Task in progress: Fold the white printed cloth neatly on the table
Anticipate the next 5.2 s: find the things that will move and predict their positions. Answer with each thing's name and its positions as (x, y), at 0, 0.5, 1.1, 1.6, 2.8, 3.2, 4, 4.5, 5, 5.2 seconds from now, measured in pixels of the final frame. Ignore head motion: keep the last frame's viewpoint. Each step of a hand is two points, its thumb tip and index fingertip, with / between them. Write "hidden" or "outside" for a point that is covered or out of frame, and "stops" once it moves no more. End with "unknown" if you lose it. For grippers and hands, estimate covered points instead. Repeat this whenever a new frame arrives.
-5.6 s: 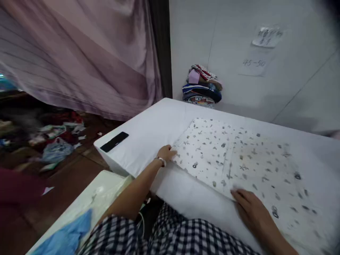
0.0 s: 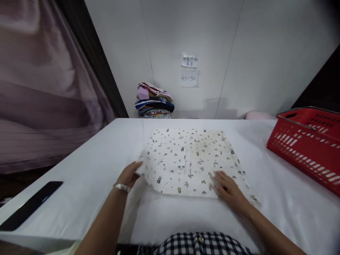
white printed cloth: (191, 160) (209, 155) (218, 158) (216, 161) (186, 154) (186, 154) (185, 153) (188, 151) stops
right hand: (216, 186)/(212, 177) (235, 168)/(226, 168) (243, 165)/(240, 154) (249, 184)/(249, 173) (230, 191)/(226, 180) (234, 153)/(232, 152) (227, 145)/(228, 145) (219, 155)/(214, 153) (214, 157)/(208, 156) (213, 158)/(207, 156)

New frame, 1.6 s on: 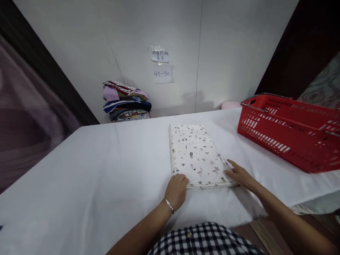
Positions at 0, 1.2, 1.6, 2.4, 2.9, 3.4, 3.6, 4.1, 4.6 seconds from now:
white printed cloth: (195, 154) (166, 154) (166, 154) (167, 153) (168, 150) stops
right hand: (225, 169)/(225, 158) (210, 180)/(207, 170) (211, 143)/(210, 143) (205, 137)/(206, 137) (199, 148)/(194, 147) (194, 151)/(189, 150) (194, 151)/(188, 151) (193, 151)/(189, 151) (195, 154)/(190, 154)

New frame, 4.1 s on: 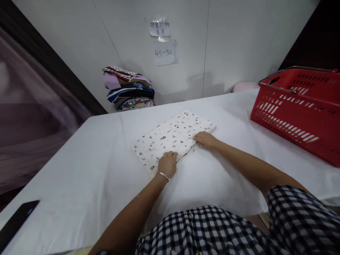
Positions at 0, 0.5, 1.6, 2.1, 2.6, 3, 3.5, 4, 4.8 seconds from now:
left hand: (173, 161)/(177, 155) (174, 164)/(179, 159) (173, 171)/(177, 164) (160, 183)/(161, 176) (148, 175)/(150, 175) (146, 165)/(147, 168) (145, 158)/(141, 161) (145, 157)/(145, 161) (139, 151)/(138, 153)
right hand: (198, 141)/(193, 140) (199, 144)/(194, 144) (211, 126)/(212, 124) (181, 167)/(175, 164) (168, 174)/(166, 174) (154, 186)/(158, 181) (154, 185)/(157, 184) (156, 185)/(154, 184) (156, 188)/(156, 186)

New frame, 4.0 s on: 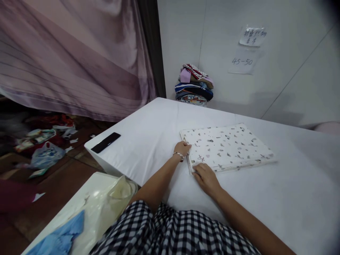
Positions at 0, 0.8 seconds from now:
left hand: (190, 146)/(188, 148) (186, 138)/(183, 139)

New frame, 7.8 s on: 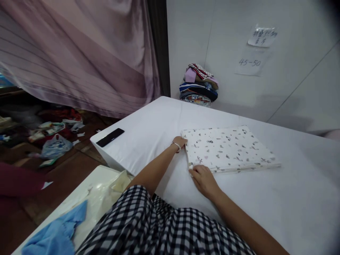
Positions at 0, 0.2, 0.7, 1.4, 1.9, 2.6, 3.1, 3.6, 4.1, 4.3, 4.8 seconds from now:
white printed cloth: (227, 148) (228, 149) (228, 148) (226, 148) (227, 157) (227, 162) (227, 161) (225, 162) (221, 160) (222, 158) (223, 162)
left hand: (187, 141)/(186, 144) (186, 136)/(184, 139) (184, 133)/(181, 132) (182, 134)/(187, 132) (184, 160)/(190, 155) (182, 157)/(187, 155) (184, 157)/(187, 155) (183, 154)/(184, 153) (179, 155)/(181, 154) (179, 155)/(182, 152) (179, 160)/(183, 161)
right hand: (194, 175)/(189, 173) (194, 175)/(189, 174) (195, 176)/(189, 174) (197, 175)/(192, 170) (242, 208)/(234, 202) (230, 213)/(226, 201) (230, 214)/(227, 202) (226, 214)/(219, 203) (226, 214)/(218, 201) (227, 211)/(217, 199) (234, 217)/(225, 208)

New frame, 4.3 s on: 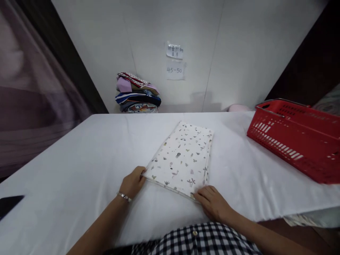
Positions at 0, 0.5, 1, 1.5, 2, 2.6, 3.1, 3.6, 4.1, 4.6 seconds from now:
white printed cloth: (183, 156) (185, 159) (185, 157) (187, 155) (169, 159) (204, 160) (177, 162) (181, 162) (197, 154) (202, 152)
left hand: (143, 177)/(145, 172) (144, 183)/(149, 181) (190, 207)/(195, 184) (192, 182)/(199, 179) (135, 168)/(136, 156) (118, 131)/(120, 128) (146, 154)/(137, 153) (148, 165)/(146, 169) (197, 132)/(192, 134) (208, 144)/(208, 143)
right hand: (203, 200)/(193, 196) (209, 200)/(201, 198) (212, 196)/(201, 186) (209, 177)/(206, 162) (213, 164)/(210, 161) (251, 115)/(253, 107) (202, 149)/(200, 144) (180, 164)/(177, 155) (204, 143)/(196, 141) (220, 142)/(209, 144)

